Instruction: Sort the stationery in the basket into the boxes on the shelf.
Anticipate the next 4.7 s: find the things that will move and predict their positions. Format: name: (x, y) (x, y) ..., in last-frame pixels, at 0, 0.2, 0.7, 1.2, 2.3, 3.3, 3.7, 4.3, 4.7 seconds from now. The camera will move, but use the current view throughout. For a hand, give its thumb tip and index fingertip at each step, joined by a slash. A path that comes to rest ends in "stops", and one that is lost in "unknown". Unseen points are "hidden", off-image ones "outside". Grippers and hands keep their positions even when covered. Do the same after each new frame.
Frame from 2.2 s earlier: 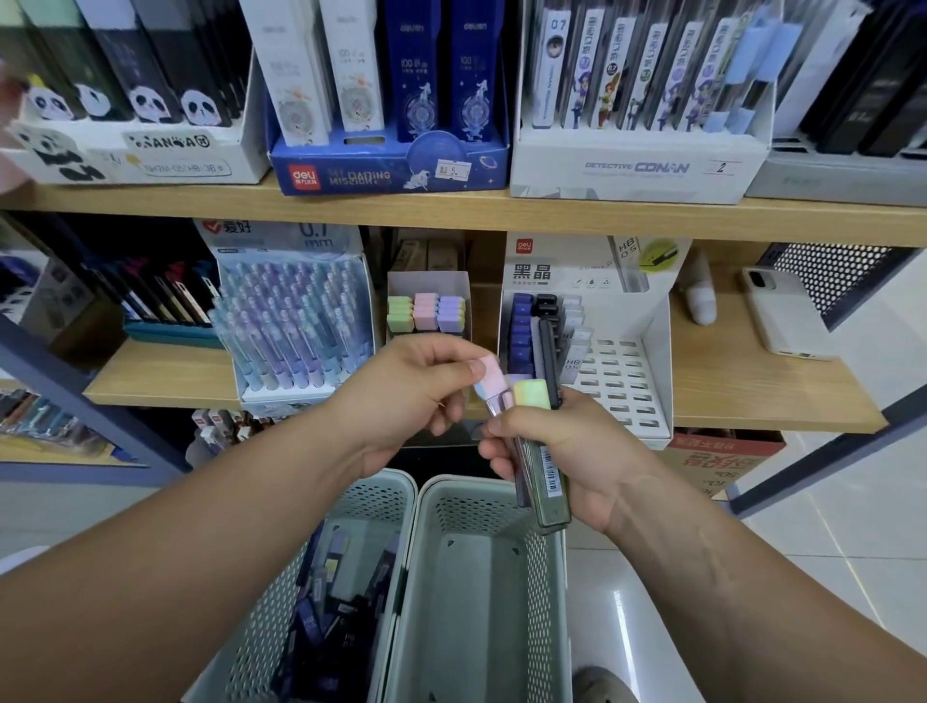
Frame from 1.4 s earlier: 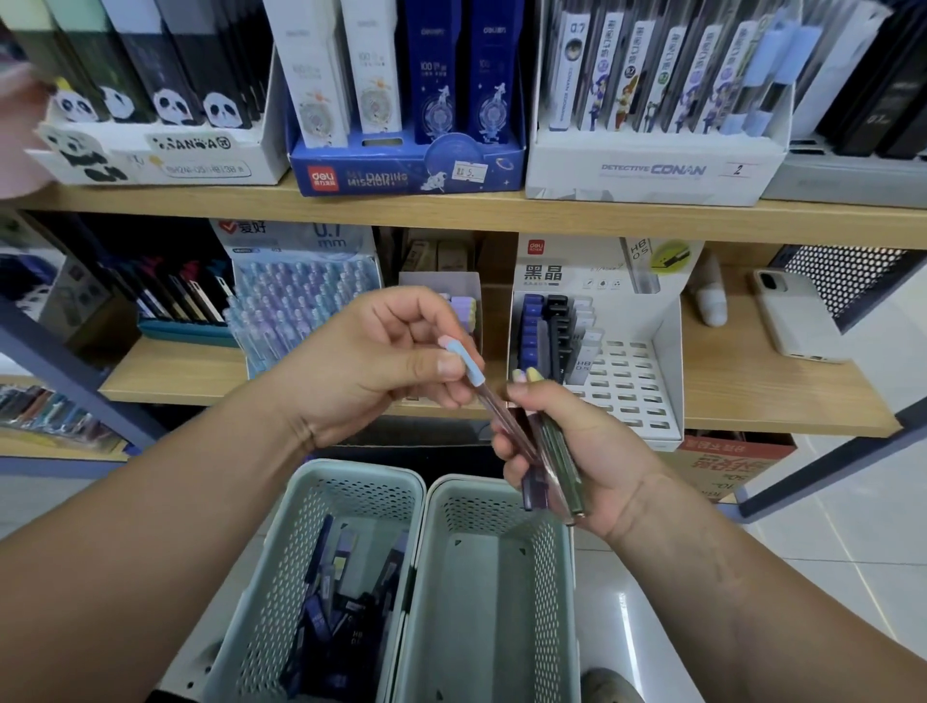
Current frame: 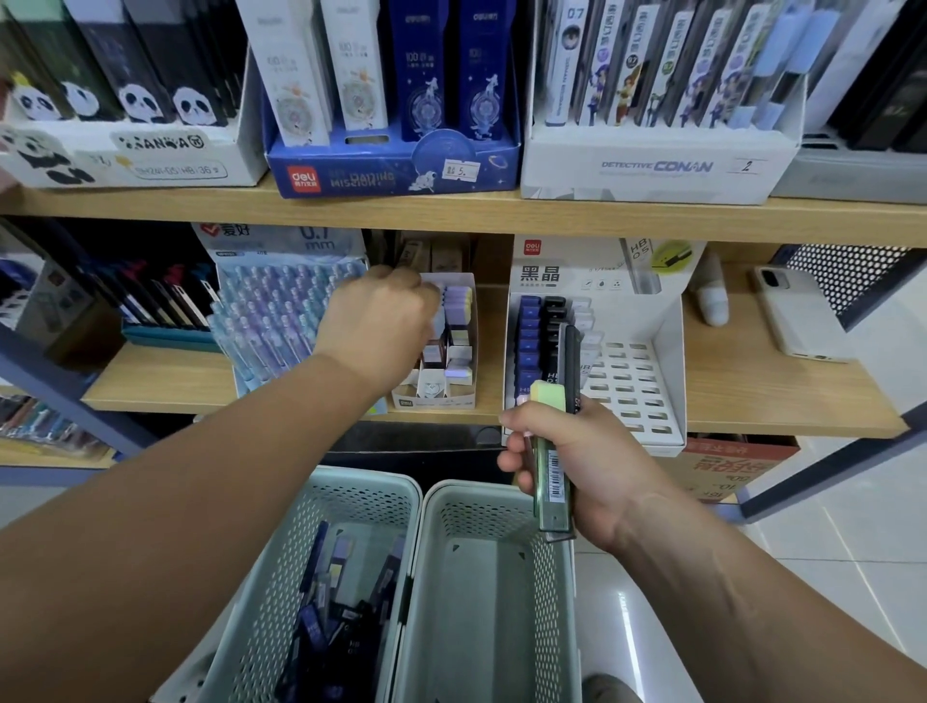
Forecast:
pink-capped lead refill case: (437, 322) (439, 317) (436, 317) (433, 323) (433, 324) (424, 344) stops
purple-capped lead refill case: hidden hidden hidden hidden hidden hidden (514, 444) (517, 450) (530, 469)
green-capped lead refill case: (550, 458) (550, 457) (551, 458) (547, 459) (551, 458) (544, 462) (532, 467) (538, 470) (553, 452)
black lead refill case: (572, 374) (571, 371) (573, 372) (568, 372) (573, 371) (556, 371) (542, 376) (544, 381) (578, 366)
left hand: (417, 318)/(410, 308) (428, 308)/(416, 296) (421, 314)/(412, 302) (412, 312)/(415, 303) (409, 310)/(404, 312) (432, 352)/(415, 328) (499, 378)/(494, 408) (507, 406)/(503, 405) (451, 356)/(465, 337)
right hand: (497, 421)/(508, 412) (496, 418)/(509, 413) (496, 420)/(507, 413) (491, 421)/(502, 413) (495, 421)/(506, 412) (487, 432)/(486, 409) (463, 432)/(476, 411) (470, 431)/(473, 413) (494, 404)/(494, 401)

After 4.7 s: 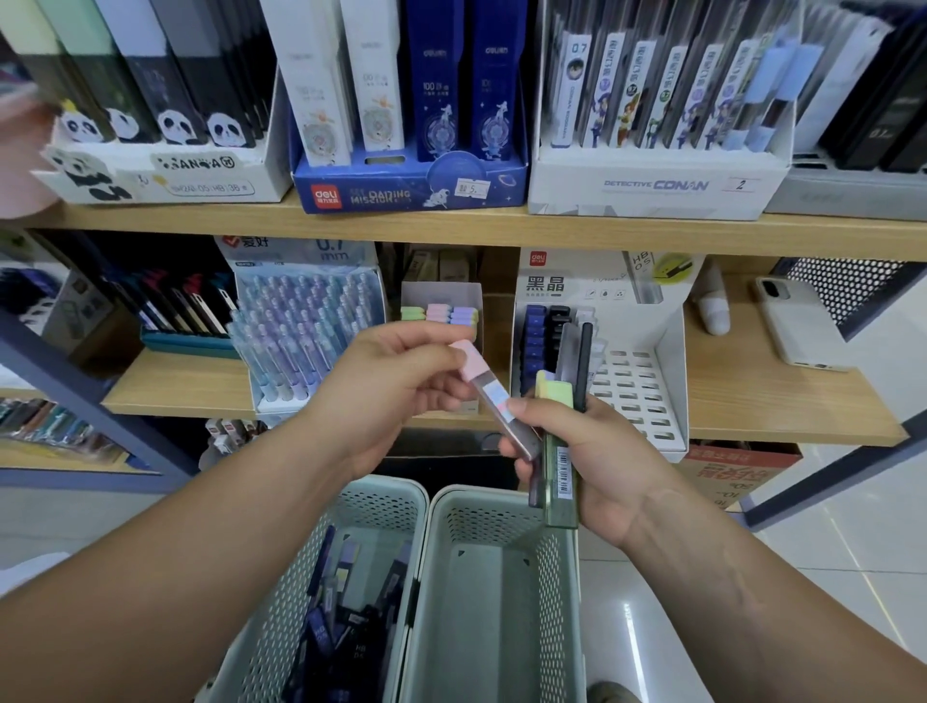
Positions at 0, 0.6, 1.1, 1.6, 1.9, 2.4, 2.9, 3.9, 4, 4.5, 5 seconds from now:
pink-capped lead refill case: (497, 399) (408, 386) (428, 342) (436, 341) (440, 337) (437, 343) (444, 347) (447, 351) (449, 330) stops
purple-capped lead refill case: (536, 471) hidden hidden hidden hidden hidden hidden hidden hidden hidden (513, 405)
green-capped lead refill case: (558, 455) (548, 458) (547, 460) (545, 459) (547, 460) (545, 461) (546, 462) (545, 462) (545, 460) (545, 458) (531, 468)
translucent white lead refill case: hidden (559, 361) (559, 364) (556, 360) (556, 361) (554, 359) (555, 360) (555, 359) (557, 359) (558, 356) (527, 363)
black lead refill case: (582, 373) (575, 376) (575, 379) (570, 377) (571, 377) (569, 376) (570, 377) (569, 377) (572, 375) (574, 374) (543, 379)
small white display box of pastel refills: (440, 319) (440, 319) (440, 319) (440, 319) (440, 319) (440, 319) (449, 356) (451, 356) (452, 355) (482, 347) (482, 347)
left hand: (460, 362)/(474, 344) (396, 347)/(412, 320) (420, 319)/(421, 315) (407, 324)/(411, 334) (414, 323)/(408, 320) (430, 336)/(408, 320) (445, 329)/(439, 314) (444, 338)/(419, 338) (452, 327)/(420, 323) (447, 321)/(438, 311) (507, 377)/(516, 385)
right hand: (501, 408)/(501, 406) (498, 424)/(508, 422) (497, 424)/(507, 424) (495, 421)/(505, 418) (494, 426)/(506, 425) (492, 428)/(504, 424) (494, 429)/(503, 427) (493, 427)/(498, 422) (495, 427)/(500, 420) (494, 421)/(503, 417) (473, 436)/(479, 416)

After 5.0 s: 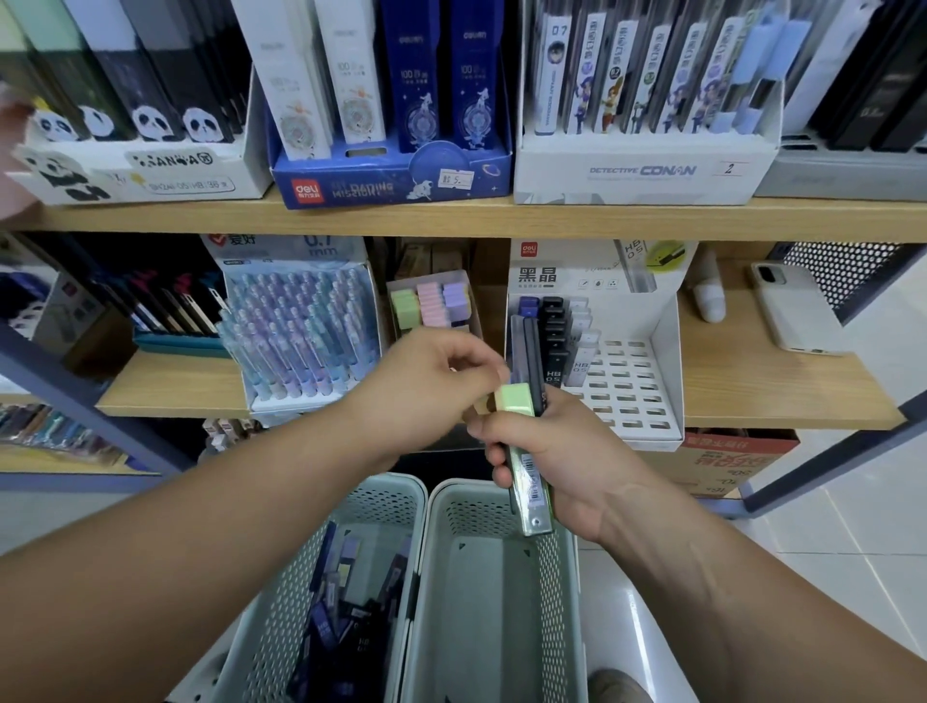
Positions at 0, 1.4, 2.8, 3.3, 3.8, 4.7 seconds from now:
purple-capped lead refill case: (505, 399) (494, 415) (459, 325) stops
green-capped lead refill case: (524, 461) (545, 449) (576, 424) (564, 428) (545, 439) (477, 425)
translucent white lead refill case: (519, 355) (555, 354) (601, 346) (587, 345) (554, 349) (512, 377)
black lead refill case: (535, 371) (585, 370) (631, 357) (616, 360) (585, 362) (546, 391)
left hand: (499, 370)/(507, 378) (465, 379)/(462, 368) (462, 307)/(453, 309) (456, 295)/(456, 298) (462, 311)/(455, 301) (489, 436)/(492, 397)
right hand: (465, 431)/(471, 410) (500, 406)/(494, 405) (551, 370)/(545, 370) (537, 377)/(529, 380) (513, 378)/(497, 396) (490, 376)/(472, 408)

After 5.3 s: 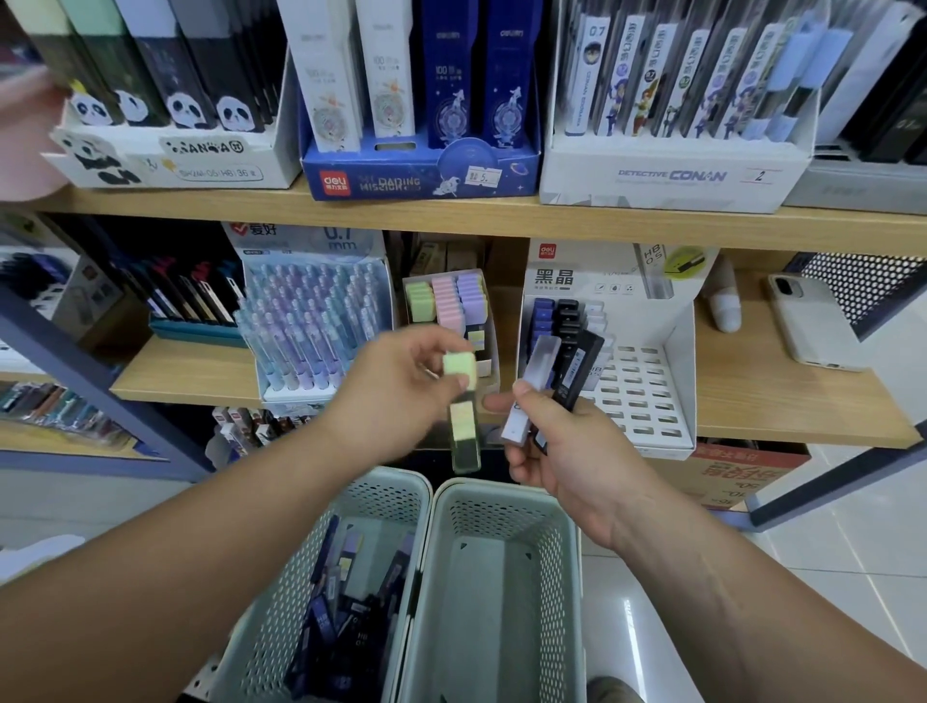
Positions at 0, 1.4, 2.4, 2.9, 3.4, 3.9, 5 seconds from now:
green-capped lead refill case: (462, 412) (425, 334) stops
translucent white lead refill case: (530, 388) (533, 386) (605, 464) (599, 364) (595, 370) (596, 375) (595, 356)
black lead refill case: (568, 387) (579, 386) (674, 399) (687, 391) (696, 392) (674, 401) (589, 376)
left hand: (460, 378)/(475, 357) (433, 317)/(437, 317) (620, 469)/(647, 403) (605, 354)/(607, 341) (595, 365)/(598, 350) (600, 354)/(604, 317) (549, 438)/(517, 418)
right hand: (512, 385)/(484, 407) (521, 377)/(481, 406) (624, 405)/(617, 420) (652, 397)/(626, 415) (664, 388)/(632, 414) (689, 387)/(660, 418) (604, 362)/(616, 347)

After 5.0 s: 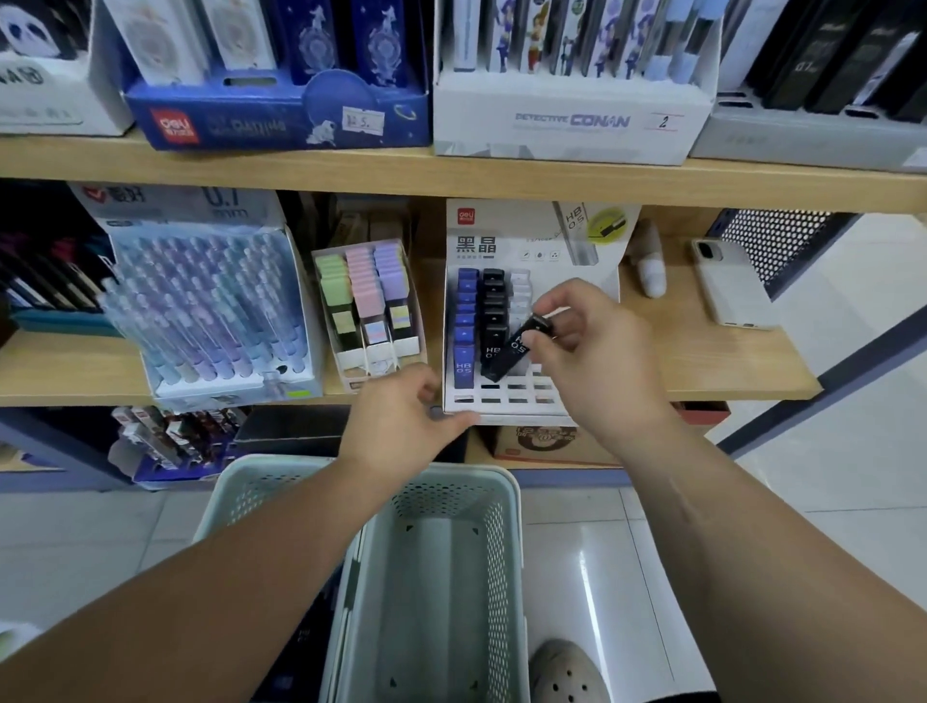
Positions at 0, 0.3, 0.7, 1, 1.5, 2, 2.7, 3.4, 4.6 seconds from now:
black lead refill case: (516, 348) (506, 356) (498, 356) (496, 358) (510, 348) stops
bunch of blue, black and white refill cases: (290, 634) (290, 634) (290, 634) (290, 634) (290, 634) (290, 634) (290, 634) (308, 629) (305, 625)
left hand: (478, 415)/(446, 397) (481, 415)/(450, 402) (481, 413)/(461, 382) (481, 407)/(460, 385) (334, 452)/(332, 456) (275, 621)/(272, 572) (335, 612)/(315, 603) (316, 632)/(304, 615) (343, 627)/(339, 610)
right hand: (528, 333)/(537, 316) (519, 334)/(515, 320) (511, 337)/(502, 321) (512, 346)/(501, 330) (464, 374)/(481, 370) (355, 569)/(394, 548) (341, 591)/(373, 581) stops

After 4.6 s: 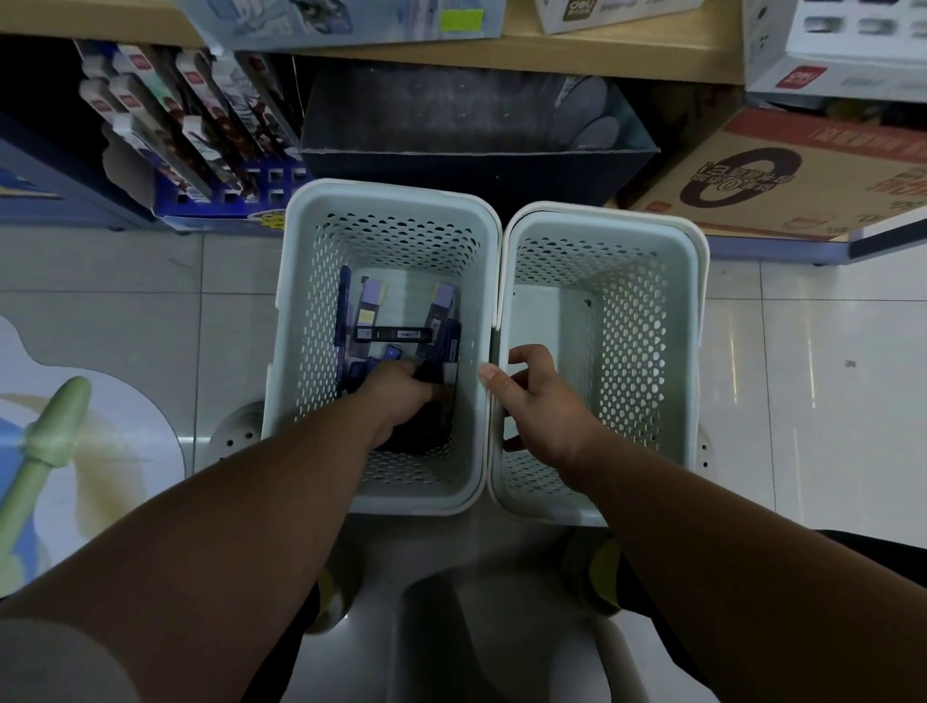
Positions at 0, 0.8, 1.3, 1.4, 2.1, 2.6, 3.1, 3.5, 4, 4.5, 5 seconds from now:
bunch of blue, black and white refill cases: (427, 391) (434, 373) (424, 355) (416, 348) (389, 392) (163, 363) (135, 344) (144, 337) (131, 345) (158, 324) hidden
bunch of dark blue refill cases: hidden hidden hidden hidden (366, 424) (366, 424) (345, 384) (352, 378) (341, 374) (327, 318) hidden
left hand: (451, 391)/(439, 375) (462, 402)/(460, 385) (450, 349)/(452, 345) (441, 346)/(444, 335) (437, 344)/(460, 338) (265, 331)/(294, 315) (226, 321)/(240, 307) (231, 317)/(248, 300) (223, 326)/(236, 306) (291, 294)/(315, 249) (772, 194)/(819, 74)
right hand: (486, 360)/(504, 355) (484, 360)/(504, 356) (484, 359)/(504, 355) (482, 362)/(505, 360) (456, 260)/(444, 242) (403, 275)/(406, 279) (330, 405)/(367, 392) (351, 402)/(377, 395) (341, 362)/(364, 365) (367, 292)/(350, 300) unknown

